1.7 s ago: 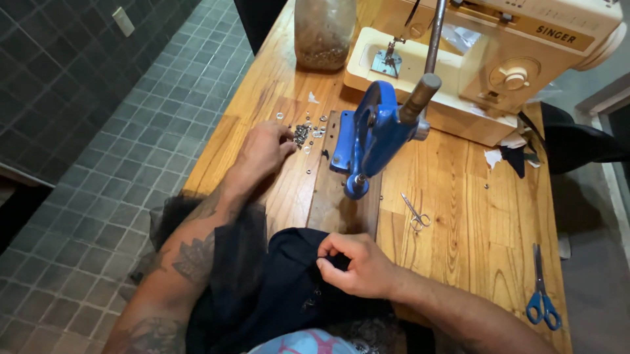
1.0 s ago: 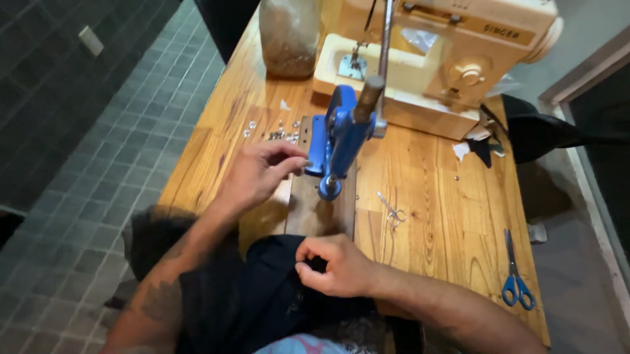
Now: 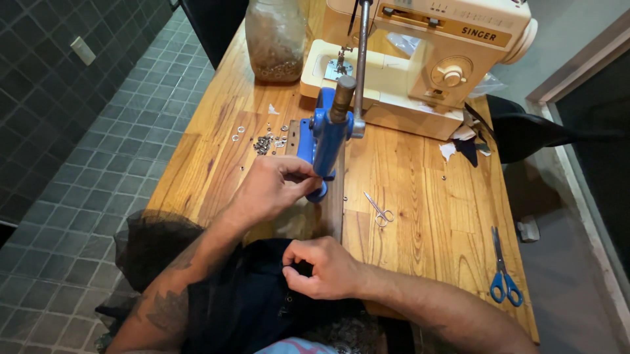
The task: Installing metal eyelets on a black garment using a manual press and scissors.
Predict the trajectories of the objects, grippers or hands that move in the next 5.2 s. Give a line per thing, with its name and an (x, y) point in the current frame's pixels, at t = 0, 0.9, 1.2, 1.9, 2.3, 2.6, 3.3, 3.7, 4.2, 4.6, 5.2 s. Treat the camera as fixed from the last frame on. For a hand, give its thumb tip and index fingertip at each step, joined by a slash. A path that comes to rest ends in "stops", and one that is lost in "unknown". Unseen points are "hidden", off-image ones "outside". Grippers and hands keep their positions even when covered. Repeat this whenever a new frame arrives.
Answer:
black garment: (251, 295) (250, 294) (250, 295) (252, 312) (260, 304) (266, 308) (267, 302) (271, 286) (280, 269) (277, 271) (249, 294)
left hand: (320, 184)/(321, 179) (312, 185)/(315, 169) (294, 227)/(288, 229) (301, 283)/(306, 259) (308, 259)/(307, 249) (310, 263)/(308, 249) (317, 245)/(318, 239) (313, 214)/(313, 213) (309, 182)/(309, 182) (311, 186)/(310, 187) (246, 139)/(249, 137)
right hand: (286, 271)/(288, 267) (286, 269)/(288, 266) (286, 266)/(292, 263) (297, 265)/(312, 258) (334, 240)/(342, 244) (349, 217)/(341, 242) (331, 244)/(341, 248) (324, 212)/(340, 221) (317, 180)/(330, 186) (322, 184)/(328, 189) (288, 244)/(300, 245)

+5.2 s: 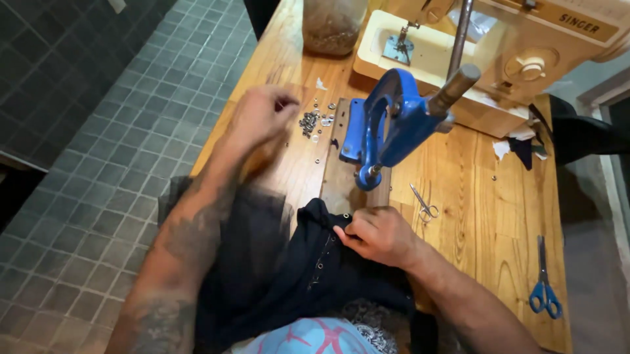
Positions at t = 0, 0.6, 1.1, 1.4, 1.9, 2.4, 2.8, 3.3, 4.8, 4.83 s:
black garment: (295, 273) (304, 266) (304, 269) (304, 270) (305, 268) (305, 269) (306, 268) (306, 272) (323, 265) (323, 264)
small metal washer ring: hidden hidden (364, 160) (378, 172) (378, 170) (374, 170) (376, 172) hidden hidden hidden
left hand: (298, 113)/(300, 111) (300, 101)/(300, 99) (367, 166)/(369, 148) (377, 175)/(379, 162) (376, 175)/(377, 163) (372, 178)/(376, 162) (374, 177)/(380, 162) (354, 202)/(356, 188) (368, 194)/(365, 194) (368, 192)/(365, 192)
right hand: (337, 229)/(350, 231) (339, 226)/(352, 225) (339, 227)/(351, 227) (340, 227)/(351, 227) (340, 227)/(351, 226) (340, 225)/(351, 226) (341, 226)/(351, 225) (343, 228)/(357, 228) (375, 197)/(393, 199) (375, 193)/(394, 197)

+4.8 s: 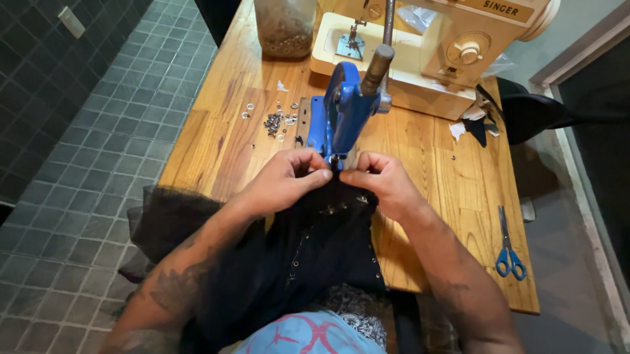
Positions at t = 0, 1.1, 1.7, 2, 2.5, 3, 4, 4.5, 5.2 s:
black garment: (295, 252) (299, 245) (299, 245) (297, 245) (291, 240) (290, 242) (283, 246) (286, 245) (287, 243)
small silver scissors: hidden hidden hidden hidden (382, 181) (375, 172) (365, 175) (359, 169) (357, 176)
left hand: (331, 177)/(328, 178) (331, 160)/(326, 164) stops
right hand: (338, 178)/(356, 180) (338, 159)/(343, 161) (338, 162)/(341, 171) (342, 166)/(343, 169) (379, 196)/(385, 190) (375, 185)/(376, 180) (372, 179)/(360, 172) (364, 169)/(351, 165) (359, 171)/(348, 167)

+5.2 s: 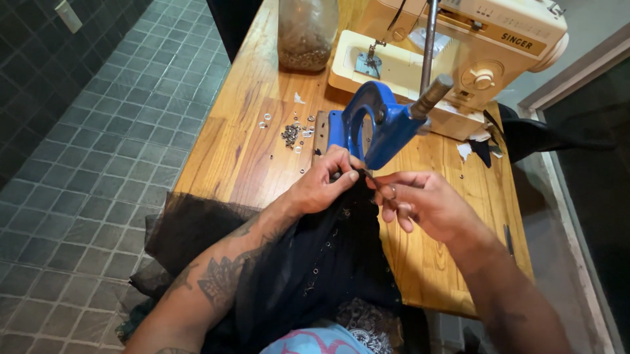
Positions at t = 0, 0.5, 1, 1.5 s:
small silver scissors: (384, 194) (369, 196) (375, 196) (382, 188)
right hand: (387, 189)/(373, 184) (371, 209)/(366, 190) (374, 211)/(371, 188) (384, 196)/(375, 184)

